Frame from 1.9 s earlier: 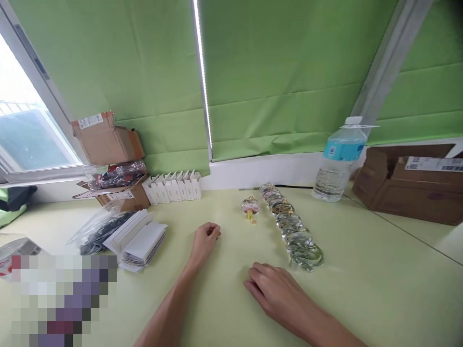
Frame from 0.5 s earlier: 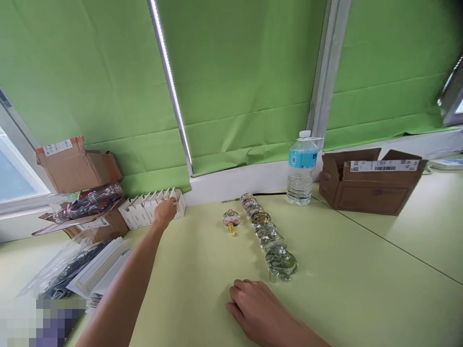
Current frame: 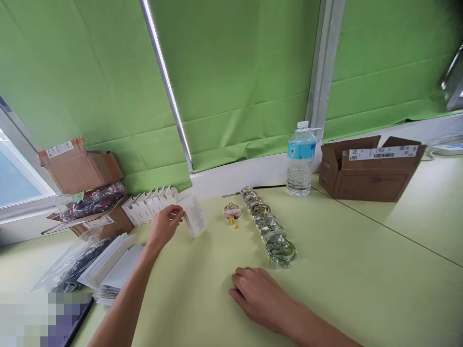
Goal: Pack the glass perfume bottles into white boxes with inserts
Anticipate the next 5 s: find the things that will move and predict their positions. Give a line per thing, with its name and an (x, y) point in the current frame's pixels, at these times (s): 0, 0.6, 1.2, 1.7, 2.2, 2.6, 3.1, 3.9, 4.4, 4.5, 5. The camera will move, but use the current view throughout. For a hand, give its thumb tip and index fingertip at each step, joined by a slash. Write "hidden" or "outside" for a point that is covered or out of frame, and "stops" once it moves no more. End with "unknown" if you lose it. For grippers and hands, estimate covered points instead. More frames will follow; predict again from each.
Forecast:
small white printed box: (194, 217) (211, 270) (220, 254) (217, 251) (213, 243) (200, 243) stops
white folded paper insert: (124, 266) (124, 266) (124, 266) (124, 266) (124, 266) (124, 266) (124, 266) (124, 266) (115, 269) (112, 270) (126, 260)
left hand: (183, 212)/(183, 211) (191, 263)/(195, 260) (191, 257)/(193, 247) (211, 266)/(204, 248) (215, 267)/(206, 246) (208, 262)/(201, 248) (184, 255)/(186, 251) (161, 257)/(151, 252) (159, 250)/(146, 245) (156, 248)/(143, 245) (117, 266)/(122, 256)
right hand: (234, 290)/(240, 298) (229, 274)/(226, 255) (236, 257)/(232, 243) (234, 256)/(229, 244) (232, 260)/(225, 240) (234, 262)/(230, 243) (232, 274)/(234, 282) (232, 278)/(233, 286) stops

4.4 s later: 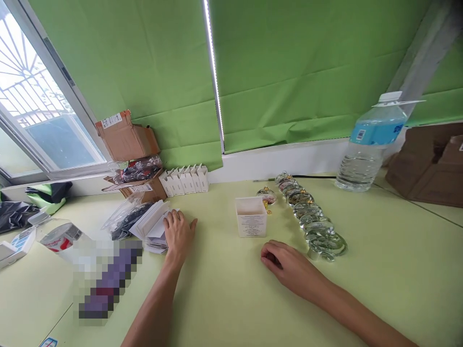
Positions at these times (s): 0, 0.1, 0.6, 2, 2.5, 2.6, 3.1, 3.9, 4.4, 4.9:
white folded paper insert: (159, 227) (157, 228) (167, 222) (190, 209) (234, 234) (244, 244) (261, 230) (261, 248) (268, 247) (266, 185)
left hand: (194, 219)/(182, 213) (191, 217)/(179, 213) (161, 225)/(163, 219) (164, 208)/(163, 200) (212, 233)/(216, 222) (222, 242)/(231, 233) (256, 269)/(273, 259) (247, 242)/(254, 237) (249, 244)/(253, 237) (249, 218)/(247, 202)
right hand: (267, 258)/(268, 264) (267, 258)/(269, 265) (268, 259)/(268, 265) (256, 260)/(251, 255) (259, 250)/(246, 233) (263, 246)/(248, 236) (278, 236)/(262, 240) (277, 237)/(268, 236) (281, 237)/(274, 235) (283, 176)/(277, 179)

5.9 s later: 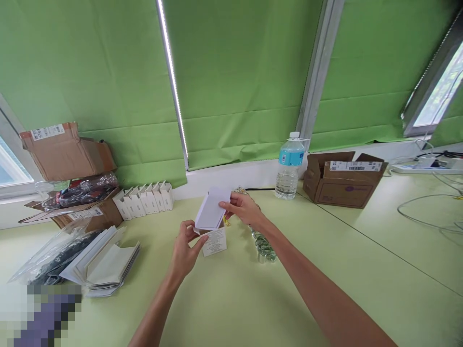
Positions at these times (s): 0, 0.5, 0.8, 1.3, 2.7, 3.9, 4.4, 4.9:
small white printed box: (214, 242) (214, 241) (214, 241) (214, 242) (213, 240) (198, 231) (195, 229) (194, 228)
white folded paper insert: (213, 209) (211, 214) (210, 217) (209, 225) (210, 224) (197, 218) (194, 216) (194, 215)
left hand: (208, 235)/(199, 227) (208, 236)/(202, 225) (208, 236)/(199, 223) (206, 236)/(195, 218) (209, 241)/(206, 227) (197, 243)/(197, 232) (193, 241)/(192, 230) (191, 241)/(191, 229)
right hand: (222, 205)/(219, 204) (218, 206)/(216, 201) (215, 208)/(214, 205) (216, 221)/(219, 225) (220, 228)/(221, 232) (230, 212)/(231, 211) (221, 210)/(224, 205) (223, 207)/(225, 203)

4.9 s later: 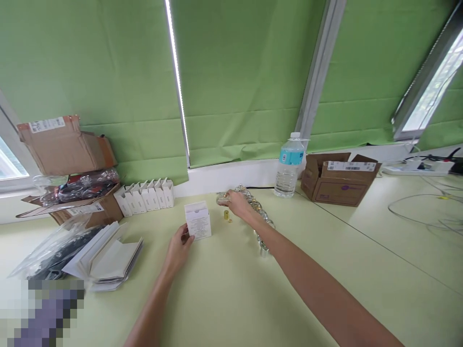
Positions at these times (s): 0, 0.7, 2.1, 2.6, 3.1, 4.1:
round glass perfume bottle: (223, 200) (211, 244) (208, 243) (209, 242) (208, 243) (202, 244)
small gold spray nozzle: (229, 220) (229, 220) (228, 220) (207, 232) hidden hidden
left hand: (195, 236)/(194, 225) (185, 222)/(181, 225) (211, 250)/(209, 248) (212, 248)/(208, 246) (212, 248)/(208, 247) (209, 248)/(205, 251)
right hand: (226, 204)/(228, 200) (214, 249)/(213, 241) (231, 223)/(228, 224) (211, 229)/(206, 232) (211, 233)/(215, 242) (209, 240)/(204, 243)

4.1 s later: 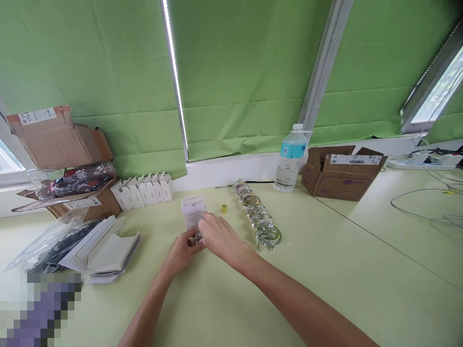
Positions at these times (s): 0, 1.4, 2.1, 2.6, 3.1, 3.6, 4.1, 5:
small white printed box: (193, 214) (193, 214) (193, 214) (193, 214) (193, 214) (193, 214) (194, 217) (211, 232)
white folded paper insert: (193, 205) (193, 205) (193, 205) (193, 205) (193, 205) (193, 205) (191, 211) (207, 221)
round glass perfume bottle: (198, 238) (206, 236) (206, 238) (204, 237) (204, 237) (207, 238) (214, 233) (210, 212)
gold bottle cap: (224, 207) (224, 208) (204, 218) (204, 223) (204, 226) (205, 227) (213, 218) (216, 202)
left hand: (206, 242)/(201, 245) (208, 242)/(206, 241) (208, 243)/(204, 243) (208, 242)/(204, 242) (209, 243)/(205, 242) (190, 222)/(181, 206) (192, 218)/(185, 211) (204, 225)/(200, 216)
right hand: (205, 234)/(201, 237) (232, 217)/(225, 217) (204, 222)/(204, 225) (205, 228)/(207, 231) (207, 238)/(208, 230) (204, 249)/(213, 238) (212, 238)/(221, 231) (212, 217)/(219, 212)

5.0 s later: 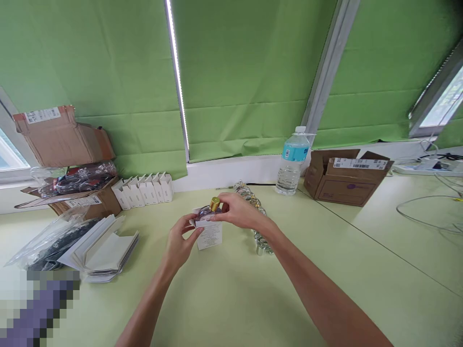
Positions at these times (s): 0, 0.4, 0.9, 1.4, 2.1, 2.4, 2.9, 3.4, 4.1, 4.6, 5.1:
gold bottle cap: (215, 203) (211, 209) (209, 211) (210, 212) (209, 216) (208, 218) (208, 221) (208, 216) hidden hidden hidden
right hand: (210, 219)/(217, 214) (209, 222)/(217, 220) (208, 218)/(216, 222) (206, 216)/(213, 222) (204, 215)/(215, 230) (207, 215)/(219, 230) (223, 229)/(222, 233) (218, 214)/(223, 222) (216, 217)/(221, 225) (218, 221)/(219, 226) unknown

